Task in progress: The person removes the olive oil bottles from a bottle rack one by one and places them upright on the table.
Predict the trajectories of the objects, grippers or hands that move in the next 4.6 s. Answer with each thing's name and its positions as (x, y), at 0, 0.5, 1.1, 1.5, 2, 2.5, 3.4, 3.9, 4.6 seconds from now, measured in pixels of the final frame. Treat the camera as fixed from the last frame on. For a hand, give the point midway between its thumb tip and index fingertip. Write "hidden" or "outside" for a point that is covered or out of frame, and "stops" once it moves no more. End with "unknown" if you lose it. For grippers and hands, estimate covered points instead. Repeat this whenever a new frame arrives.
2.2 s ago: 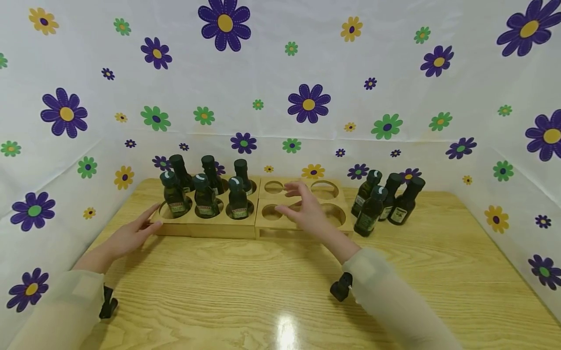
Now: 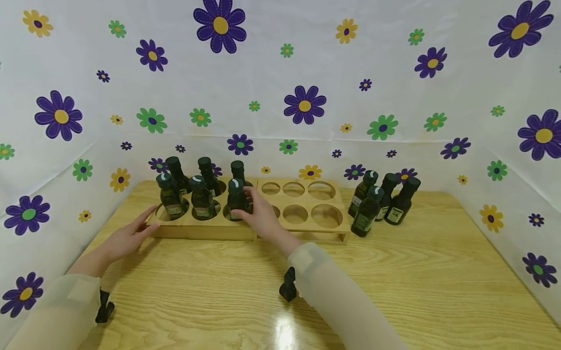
dark green olive oil bottle: (237, 200) (240, 192) (268, 203) (303, 220) (359, 229) (396, 222) (391, 214) stops
right hand: (240, 198) (244, 189) (270, 202) (305, 219) (359, 228) (395, 219) (392, 209) (389, 209) (401, 212)

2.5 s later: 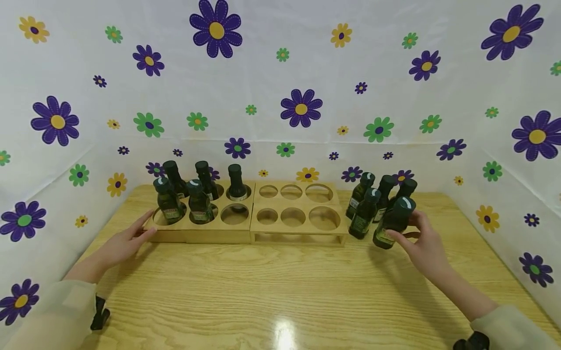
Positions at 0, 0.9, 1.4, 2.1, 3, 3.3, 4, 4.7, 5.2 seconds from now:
dark green olive oil bottle: (393, 224) (388, 215) (385, 216) stops
right hand: (392, 220) (389, 210) (386, 210) (398, 214) (295, 207) (271, 198) (244, 183) (238, 185) (240, 186)

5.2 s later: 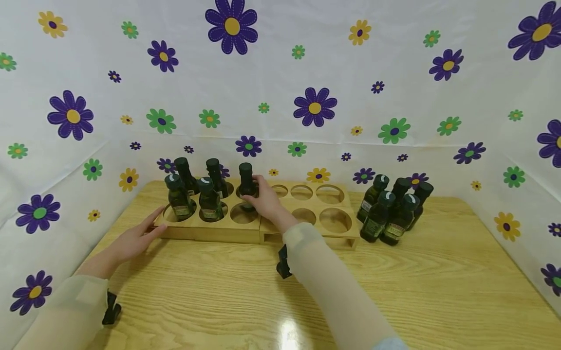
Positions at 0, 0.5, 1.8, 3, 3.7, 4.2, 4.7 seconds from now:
dark green olive oil bottle: (248, 185) (248, 185) (271, 173) (369, 215) (423, 231) (429, 229) (423, 225)
right hand: (250, 185) (250, 185) (274, 173) (368, 217) (419, 231) (428, 225) (421, 222)

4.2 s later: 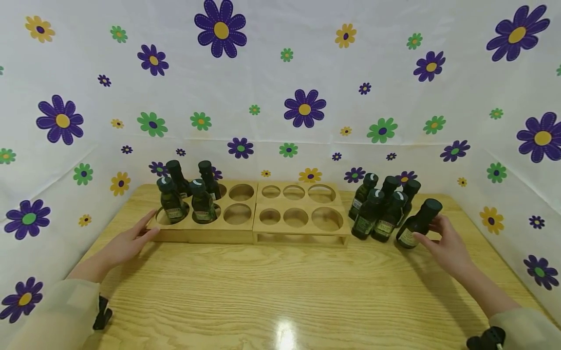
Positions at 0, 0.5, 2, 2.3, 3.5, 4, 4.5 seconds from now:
right hand: (416, 222) (410, 219) (385, 224) (354, 220) (249, 199) (223, 198) (209, 200)

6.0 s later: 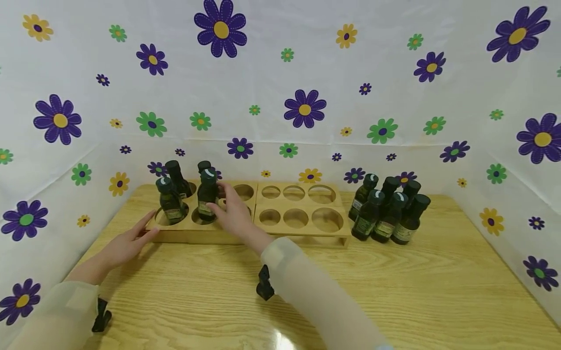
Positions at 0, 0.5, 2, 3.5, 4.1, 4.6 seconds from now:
dark green olive oil bottle: (207, 195) (223, 192) (361, 237) (373, 232) stops
right hand: (216, 191) (232, 190) (363, 236) (379, 228) (384, 237) (338, 238)

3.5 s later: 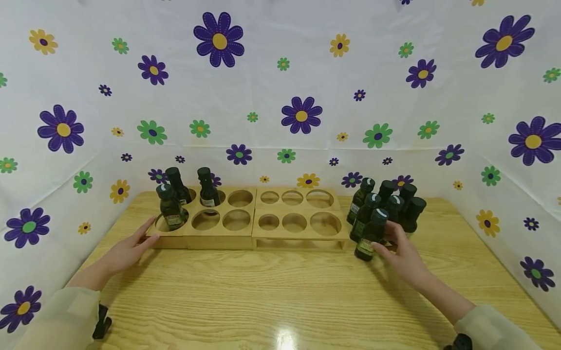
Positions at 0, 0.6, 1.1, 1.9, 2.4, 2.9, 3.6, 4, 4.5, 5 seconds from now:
right hand: (376, 231) (381, 239) (335, 241) (277, 216) (243, 204) (228, 193) (223, 191) (218, 188) (213, 191) (211, 191)

